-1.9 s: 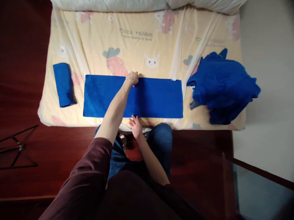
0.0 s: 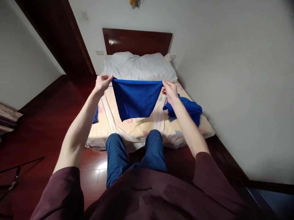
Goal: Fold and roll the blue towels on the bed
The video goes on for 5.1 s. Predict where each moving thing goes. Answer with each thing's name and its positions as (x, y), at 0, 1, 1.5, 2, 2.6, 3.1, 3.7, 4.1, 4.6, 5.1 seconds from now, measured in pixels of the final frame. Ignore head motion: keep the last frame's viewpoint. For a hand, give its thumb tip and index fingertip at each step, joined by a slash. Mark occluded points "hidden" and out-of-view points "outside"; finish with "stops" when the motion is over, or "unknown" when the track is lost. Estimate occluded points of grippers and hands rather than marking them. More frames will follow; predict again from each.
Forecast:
blue towel: (137, 98) (135, 102) (133, 88) (135, 116) (134, 117) (135, 118) stops
left hand: (113, 76)/(111, 81) (113, 87)/(110, 87) (116, 75)/(113, 74) (125, 123)/(121, 122) (122, 125)/(120, 126) (123, 118)/(121, 122) (126, 105)/(126, 107) stops
right hand: (161, 78)/(162, 86) (158, 86)/(162, 86) (152, 76)/(155, 78) (145, 123)/(148, 122) (146, 129)/(150, 126) (146, 117)/(148, 118) (146, 107)/(146, 109) (148, 106)/(147, 108) (147, 105)/(147, 108) (145, 106)/(146, 107)

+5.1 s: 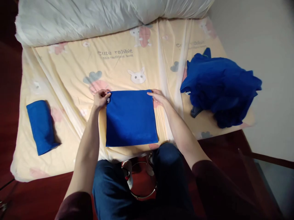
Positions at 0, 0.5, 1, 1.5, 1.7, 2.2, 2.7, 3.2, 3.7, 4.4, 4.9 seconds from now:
left hand: (110, 94)/(108, 93) (109, 90)/(107, 90) (104, 91)/(101, 87) (119, 105)/(114, 97) (118, 106)/(112, 97) (127, 128)/(124, 117) (108, 145)/(103, 136) (107, 155)/(112, 152) (107, 149)/(113, 140) (112, 152)/(114, 147) (110, 151)/(116, 145)
right hand: (145, 92)/(147, 93) (147, 88)/(151, 91) (149, 87)/(152, 87) (138, 100)/(141, 91) (139, 100)/(141, 91) (134, 122)/(135, 113) (150, 129)/(151, 119) (162, 141)/(158, 140) (159, 141)/(154, 136) (161, 138)/(157, 134) (160, 136)/(155, 133)

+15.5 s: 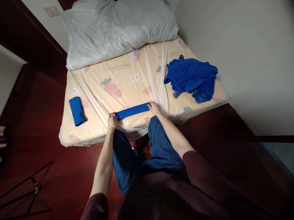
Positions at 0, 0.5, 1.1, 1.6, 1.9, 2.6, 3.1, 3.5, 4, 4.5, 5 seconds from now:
blue towel: (133, 111) (131, 110) (132, 109) (133, 109) (134, 109) (128, 103) (99, 108) (89, 110) (80, 108) stops
left hand: (116, 116)/(116, 112) (120, 119)/(122, 113) (119, 122)/(122, 116) (121, 124)/(123, 116) (123, 124)/(123, 115) (122, 116)/(121, 107) (95, 123)/(94, 120) (84, 123)/(84, 120) (121, 159)/(112, 150) (121, 147)/(112, 140) (122, 143)/(114, 137)
right hand: (148, 105)/(148, 103) (146, 106)/(144, 104) (146, 109)/(146, 106) (146, 106)/(148, 108) (144, 104)/(145, 105) (122, 102)/(124, 96) (81, 112)/(77, 107) (65, 114)/(59, 110) (129, 120)/(129, 116) (148, 129)/(145, 129) (157, 121)/(154, 119)

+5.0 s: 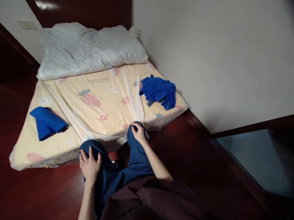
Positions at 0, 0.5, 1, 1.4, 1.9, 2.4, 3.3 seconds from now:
blue towel: hidden (159, 85) (156, 85) (151, 84) (103, 135) (107, 136) (55, 187)
left hand: (98, 153)/(89, 147) (99, 149)/(90, 145) (99, 148)/(90, 145) (97, 151)/(89, 146) (95, 164)/(91, 161) (95, 175)/(97, 175) outside
right hand: (133, 127)/(130, 124) (153, 97)/(155, 94) unknown

